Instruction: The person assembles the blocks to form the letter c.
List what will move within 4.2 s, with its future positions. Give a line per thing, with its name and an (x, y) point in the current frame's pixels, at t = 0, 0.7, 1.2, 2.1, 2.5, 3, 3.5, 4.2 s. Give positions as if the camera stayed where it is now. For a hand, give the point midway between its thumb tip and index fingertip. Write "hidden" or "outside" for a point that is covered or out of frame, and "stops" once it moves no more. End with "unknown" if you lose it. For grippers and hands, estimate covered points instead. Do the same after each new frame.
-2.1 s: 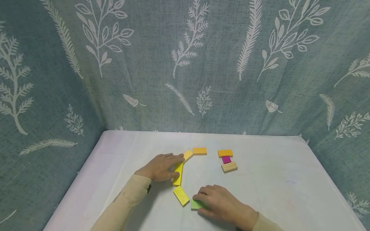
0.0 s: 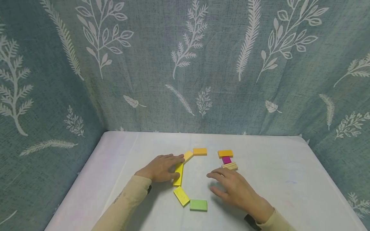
right hand: (204, 182) (217, 162) (219, 153) (218, 154) (218, 161) (220, 168) (222, 172) (225, 173)

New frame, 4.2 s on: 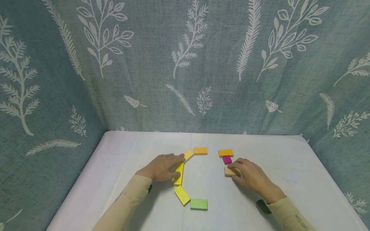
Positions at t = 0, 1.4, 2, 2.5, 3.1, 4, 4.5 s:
natural wood striped block: (232, 172) (217, 187) (216, 196) (216, 198) stops
right hand: (225, 171) (212, 187) (211, 194) (211, 198) (209, 201) (213, 185) (222, 166)

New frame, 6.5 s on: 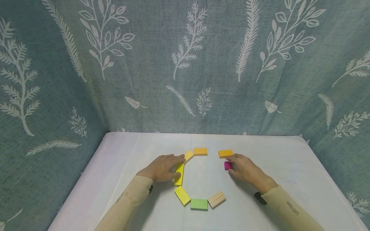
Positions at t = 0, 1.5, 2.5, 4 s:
small magenta block: (228, 166) (231, 172) (228, 183) (225, 188)
right hand: (223, 165) (225, 172) (221, 183) (218, 188)

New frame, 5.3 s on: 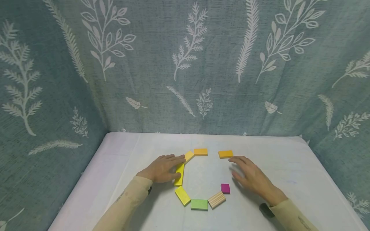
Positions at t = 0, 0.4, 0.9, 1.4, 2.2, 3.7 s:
dark orange block: (226, 154) (226, 154) (226, 154) (225, 155) (225, 155) (218, 155)
right hand: (225, 166) (223, 157) (222, 154) (220, 154) (220, 156) (212, 156)

